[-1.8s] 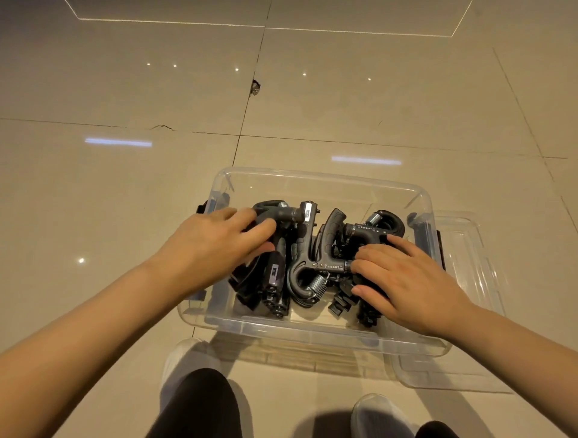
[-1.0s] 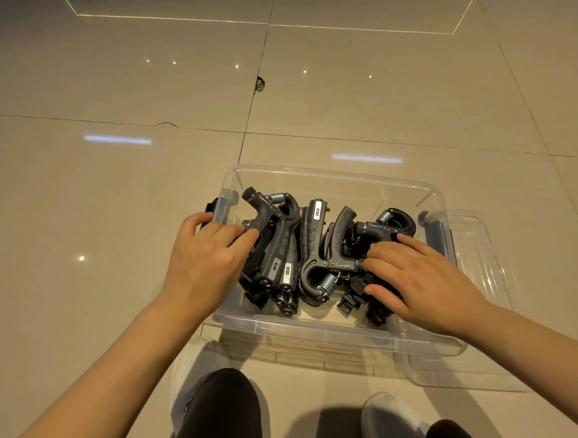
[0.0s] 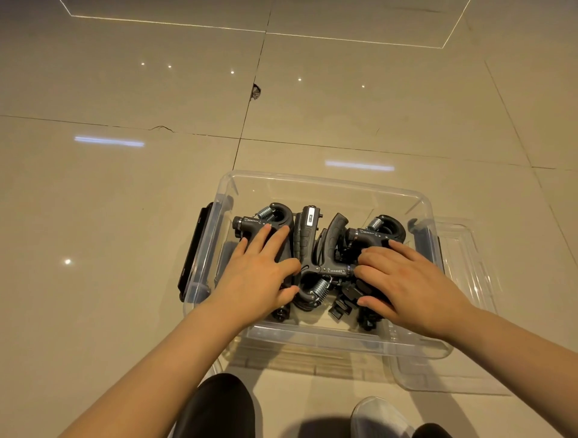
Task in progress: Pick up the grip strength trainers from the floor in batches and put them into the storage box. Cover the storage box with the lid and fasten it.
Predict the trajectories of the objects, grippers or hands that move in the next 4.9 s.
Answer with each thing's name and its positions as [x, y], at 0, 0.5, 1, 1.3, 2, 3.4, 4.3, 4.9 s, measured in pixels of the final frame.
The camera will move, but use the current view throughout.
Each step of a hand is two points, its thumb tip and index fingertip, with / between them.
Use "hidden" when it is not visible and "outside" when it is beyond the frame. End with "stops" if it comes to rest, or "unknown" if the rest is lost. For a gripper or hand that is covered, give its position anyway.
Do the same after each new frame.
clear plastic lid with black handle: [444, 305] [444, 305] [444, 305] [444, 305] [438, 298] [513, 219] [340, 221] [327, 251]
left hand: [299, 284]/[297, 265] [301, 289]/[299, 253] [344, 325]/[325, 287] [349, 330]/[331, 280] [344, 323]/[329, 285] [348, 326]/[324, 289] [335, 310]/[319, 271] [307, 334]/[299, 300]
right hand: [361, 299]/[360, 279] [360, 297]/[360, 279] [358, 300]/[359, 267] [370, 280]/[378, 247] [503, 358]/[528, 351] [563, 326]/[574, 275] [367, 312]/[370, 287] [354, 341]/[362, 321]

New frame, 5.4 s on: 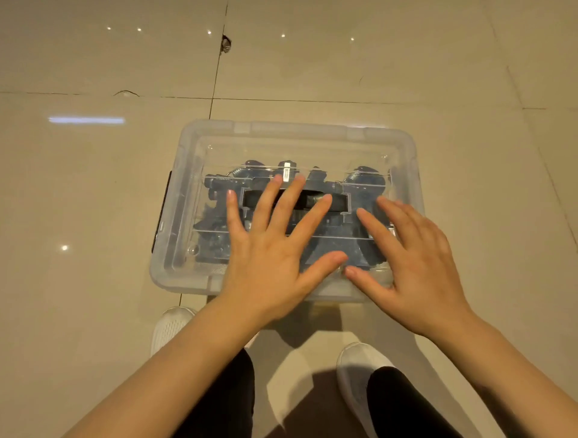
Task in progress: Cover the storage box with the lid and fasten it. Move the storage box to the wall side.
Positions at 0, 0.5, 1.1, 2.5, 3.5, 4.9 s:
clear plastic storage box with black latches: [289, 217] [289, 217] [289, 217] [289, 217] [293, 207] outside
clear plastic lid with black handle: [291, 206] [295, 208] [295, 208] [295, 208] [294, 197] outside
left hand: [338, 249]/[321, 198] [344, 254]/[323, 196] [347, 253]/[325, 195] [178, 238]/[115, 214] [250, 241]/[237, 192] outside
right hand: [350, 261]/[363, 208] [428, 238]/[464, 211] [402, 244]/[452, 207] [275, 235]/[278, 197] [272, 231]/[286, 186] outside

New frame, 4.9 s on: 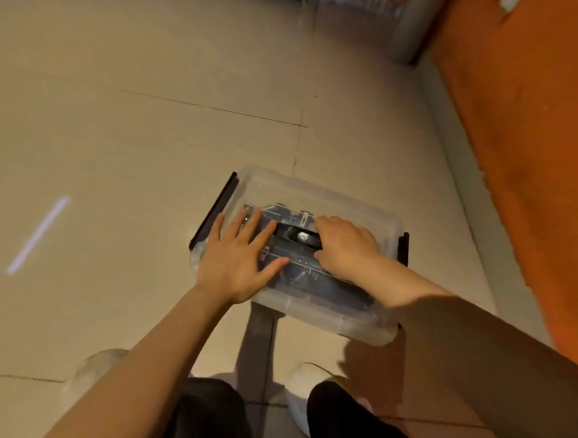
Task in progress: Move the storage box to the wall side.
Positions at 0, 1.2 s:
clear plastic storage box with black latches: [300, 259] outside
clear plastic lid with black handle: [300, 244] outside
left hand: [286, 253]/[273, 219] outside
right hand: [315, 247]/[315, 219] outside

